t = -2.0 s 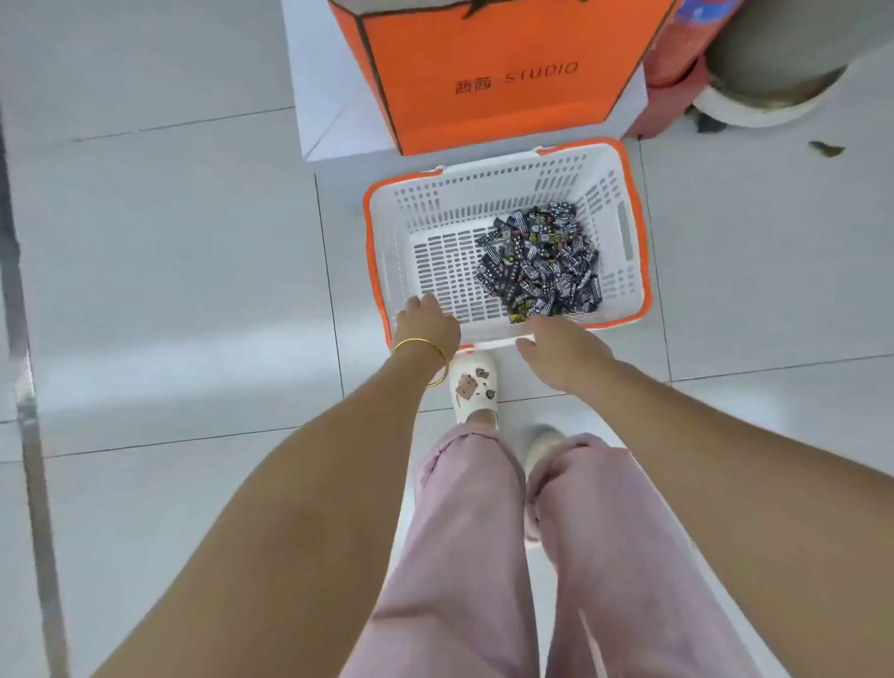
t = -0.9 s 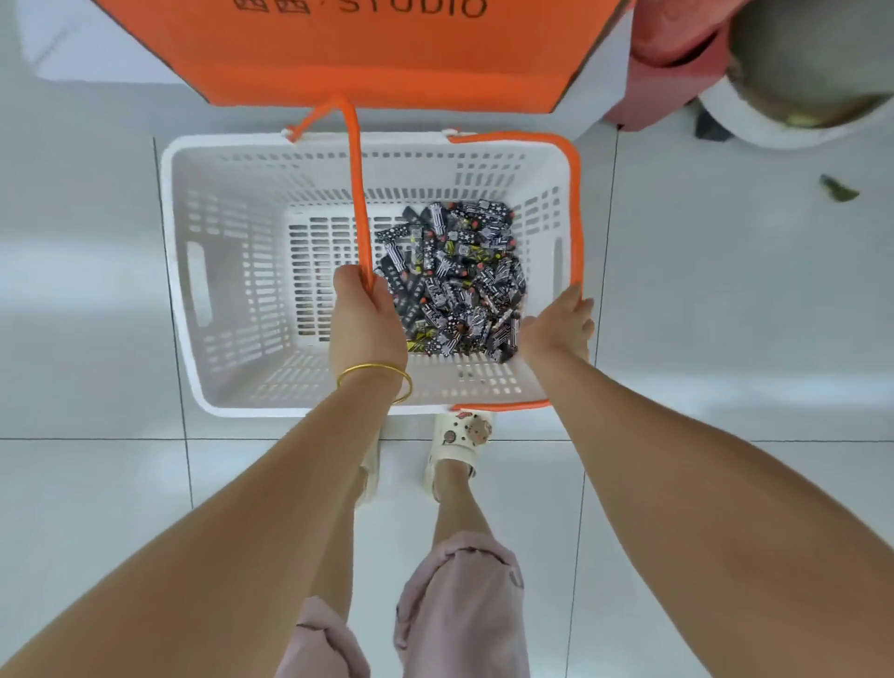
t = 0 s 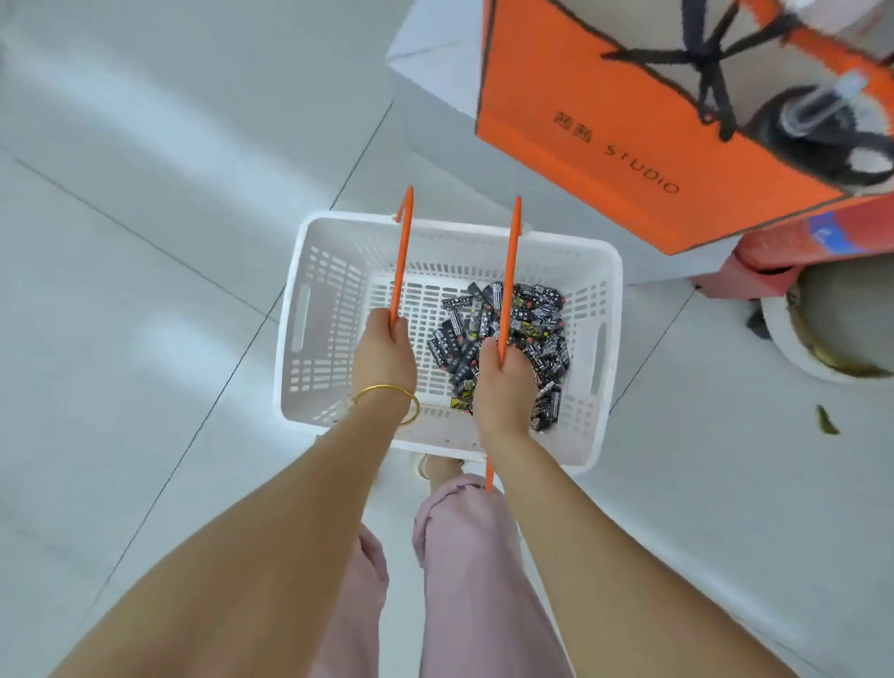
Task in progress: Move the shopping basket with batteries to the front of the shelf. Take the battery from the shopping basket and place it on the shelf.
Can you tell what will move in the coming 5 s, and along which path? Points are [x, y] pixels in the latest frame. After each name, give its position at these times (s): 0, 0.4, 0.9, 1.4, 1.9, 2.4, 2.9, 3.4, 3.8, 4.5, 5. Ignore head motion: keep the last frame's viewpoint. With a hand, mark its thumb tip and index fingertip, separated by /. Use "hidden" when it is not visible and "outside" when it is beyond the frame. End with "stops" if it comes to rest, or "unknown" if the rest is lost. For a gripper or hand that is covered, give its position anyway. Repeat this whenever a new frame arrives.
white shopping basket with orange handles: [447, 340] [141, 535] outside outside outside outside outside outside outside outside outside
left hand: [392, 320]/[398, 333] [106, 529]/[121, 538] outside outside outside outside outside outside outside outside outside
right hand: [492, 333]/[486, 370] [189, 480]/[195, 531] outside outside outside outside outside outside outside outside outside

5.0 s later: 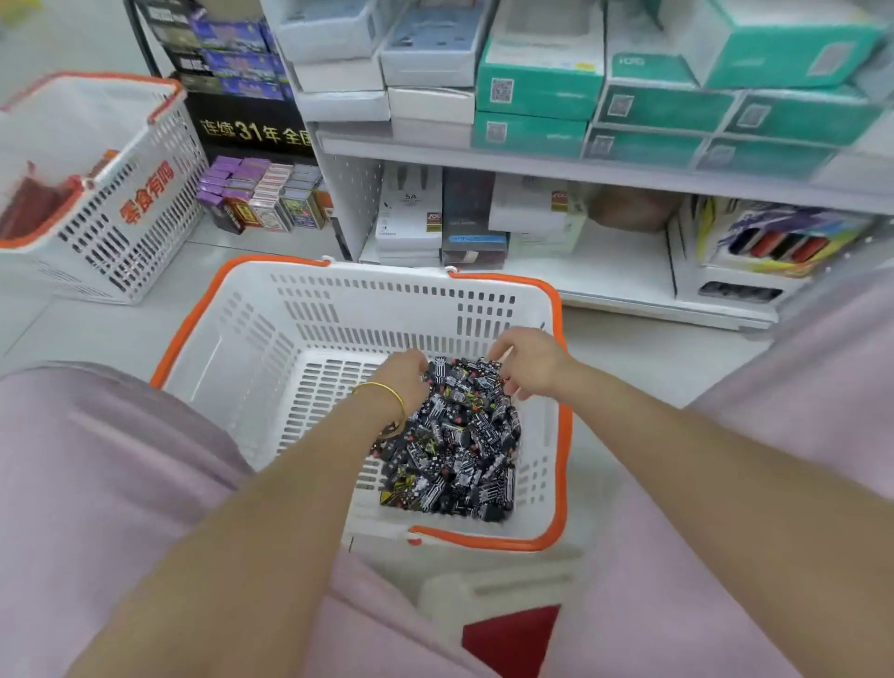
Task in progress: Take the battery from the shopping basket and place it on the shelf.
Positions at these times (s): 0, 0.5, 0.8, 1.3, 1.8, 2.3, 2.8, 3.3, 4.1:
slim black lighter: hidden hidden hidden hidden hidden [433, 309] [461, 207] [499, 186] outside
yellow and black lighter: hidden hidden hidden hidden hidden hidden [423, 145] [465, 162] outside
black lighter with white stars: hidden hidden hidden hidden [486, 374] [418, 256] [398, 142] [435, 150] outside
left hand: [421, 379]/[423, 361] [472, 399]/[441, 358] [485, 408]/[452, 360] [500, 424]/[479, 394] [489, 392]/[481, 366] [454, 272]/[439, 275] [460, 149]/[445, 160] [498, 178]/[476, 172] outside
right hand: [520, 367]/[489, 361] [515, 372]/[495, 366] [513, 366]/[494, 360] [508, 352]/[496, 343] [506, 344]/[497, 334] [484, 281]/[470, 270] [465, 224]/[465, 192] [520, 183]/[518, 142] unknown

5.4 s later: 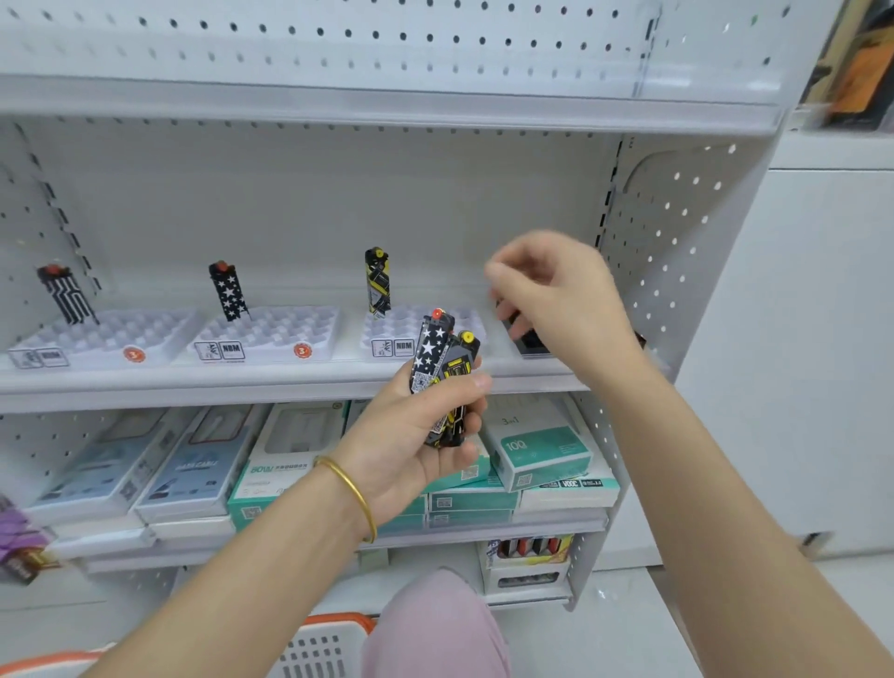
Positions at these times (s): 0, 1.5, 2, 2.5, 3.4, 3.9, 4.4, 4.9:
yellow and black lighter: [458, 366] [409, 266] [396, 275] stops
yellow and black lighter: hidden [324, 370] [323, 369] [340, 338] [432, 256] [421, 281] [421, 283] [412, 283]
black lighter with white stars: [432, 347] [308, 303] [321, 308] [351, 355] [347, 336] [366, 347] [371, 354] [315, 329]
black and white striped lighter: hidden [338, 360] [339, 361] [355, 330] [328, 345] [352, 344] [353, 352] [306, 327]
left hand: [494, 385]/[489, 364] [339, 306]/[350, 326] [338, 315]/[357, 325] [381, 360]/[379, 313] [361, 342]/[366, 310] [378, 348]/[386, 311] [380, 355]/[385, 315] [335, 331]/[330, 286]
right hand: [495, 269]/[489, 270] [422, 255]/[416, 228] [410, 257]/[383, 244] [318, 290]/[324, 298] [428, 266]/[435, 238] [425, 285]/[418, 253] [412, 271]/[414, 249] [340, 287]/[336, 295]

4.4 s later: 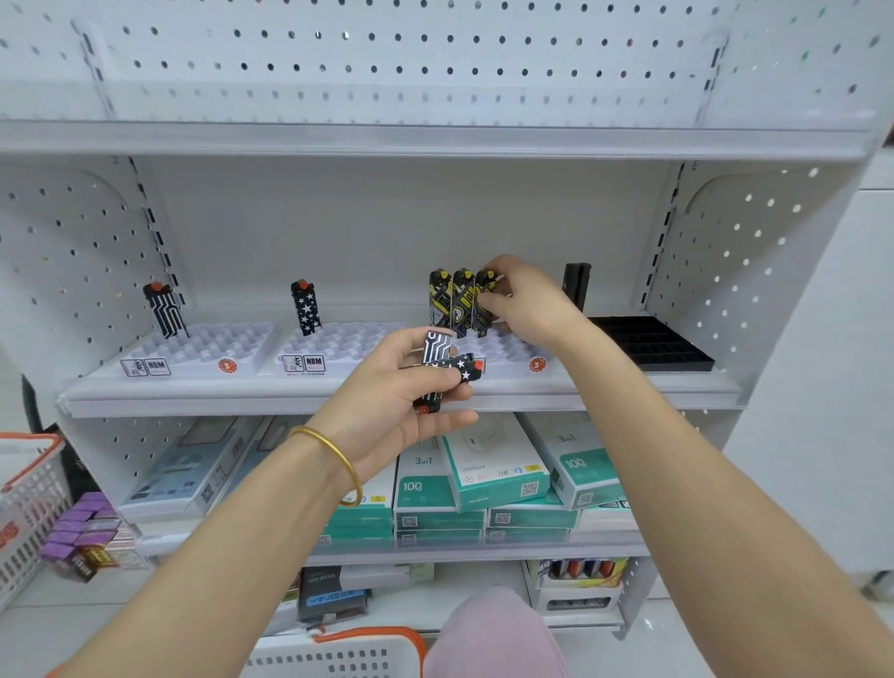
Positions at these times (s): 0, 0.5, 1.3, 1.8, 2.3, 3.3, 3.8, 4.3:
black lighter with white stars: [460, 369] [418, 344] [305, 304] [304, 310] [297, 298] [300, 308] stops
black and white striped lighter: [434, 366] [395, 342] [229, 358] [237, 362] [280, 359] [265, 360] [261, 357] [165, 333]
left hand: [461, 370]/[463, 332] [424, 346]/[415, 304] [245, 365]/[254, 337] [252, 367]/[259, 339] [284, 366]/[303, 345] [276, 364]/[296, 344] [267, 365]/[282, 337] [145, 331]/[112, 305]
right hand: [479, 289]/[479, 268] [429, 305]/[422, 313] [315, 285]/[292, 286] [302, 286]/[282, 289] [294, 270]/[286, 266] [297, 285]/[279, 277] [300, 277]/[268, 265] [191, 336]/[141, 292]

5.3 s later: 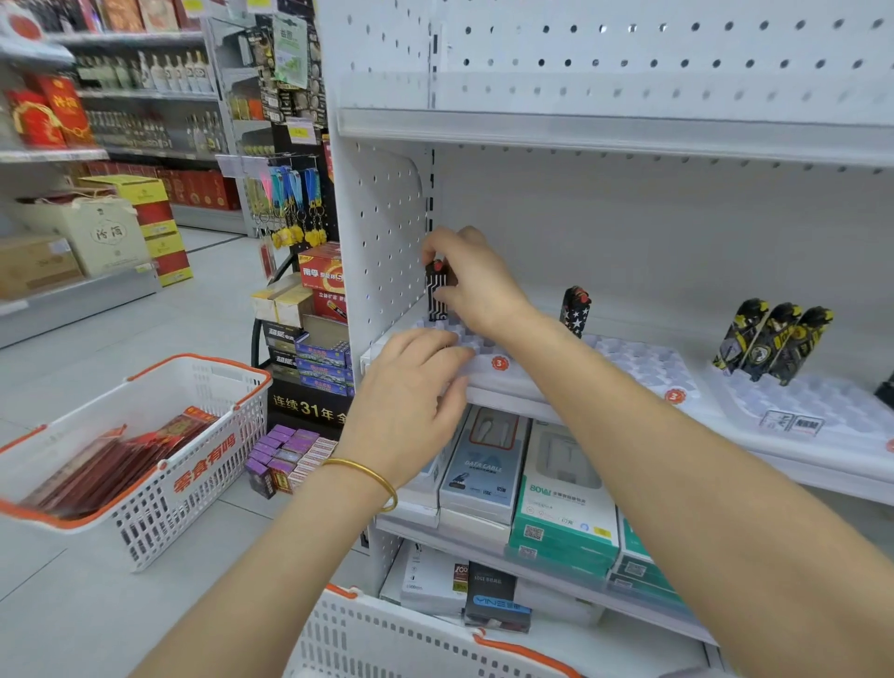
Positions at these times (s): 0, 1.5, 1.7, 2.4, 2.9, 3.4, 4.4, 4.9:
bunch of patterned lighters: hidden hidden hidden hidden outside outside [456, 624] [489, 617]
slim black lighter: hidden hidden hidden hidden hidden hidden [483, 667] [538, 642]
black lighter with white stars: hidden hidden hidden hidden hidden hidden [468, 650] [516, 627]
left hand: [458, 373]/[465, 356] outside outside outside outside outside [484, 641]/[470, 631] [531, 621]/[513, 604]
right hand: [447, 289]/[424, 261] outside outside outside outside outside [487, 663]/[483, 642] [533, 640]/[554, 574]

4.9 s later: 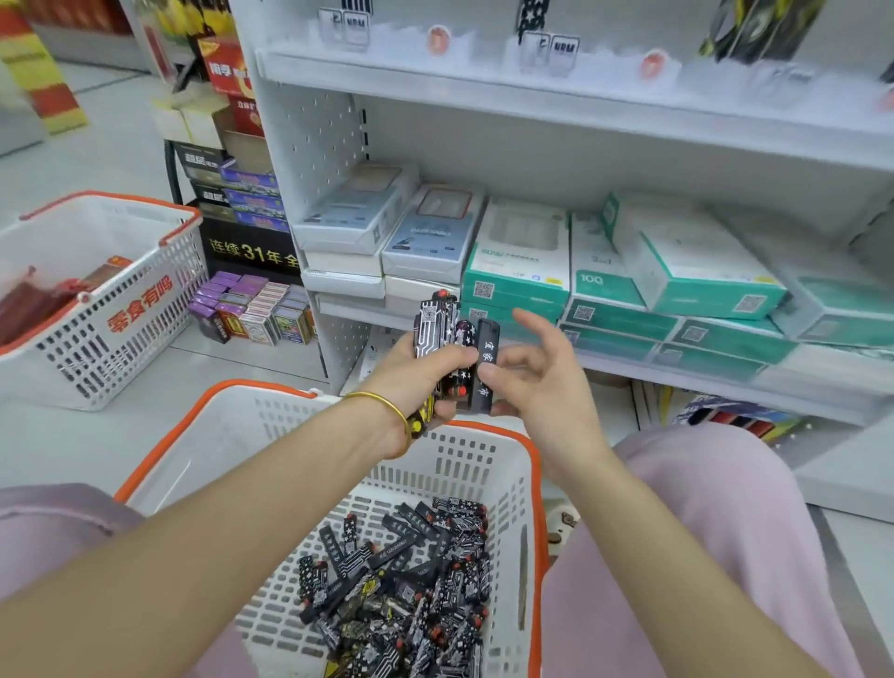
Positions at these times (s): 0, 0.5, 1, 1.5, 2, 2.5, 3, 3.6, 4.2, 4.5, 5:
bunch of patterned lighters: [436, 356] [560, 303] [890, 145] outside outside [891, 147] [877, 148] [678, 177] [409, 196] [386, 176] [445, 151]
slim black lighter: [483, 366] [636, 324] outside outside outside outside outside stops
black lighter with white stars: [462, 363] [595, 316] outside outside outside outside outside [762, 172] [506, 215] [510, 150] outside
left hand: [478, 355]/[460, 345] [620, 308]/[598, 293] outside outside outside outside outside [784, 143]/[756, 169] [472, 172]/[454, 184] [438, 153]/[425, 158] [496, 134]/[490, 147]
right hand: [479, 369]/[502, 314] [612, 327]/[618, 260] outside outside outside outside outside [783, 98]/[793, 116] [510, 214]/[507, 205] [508, 164]/[481, 78] outside

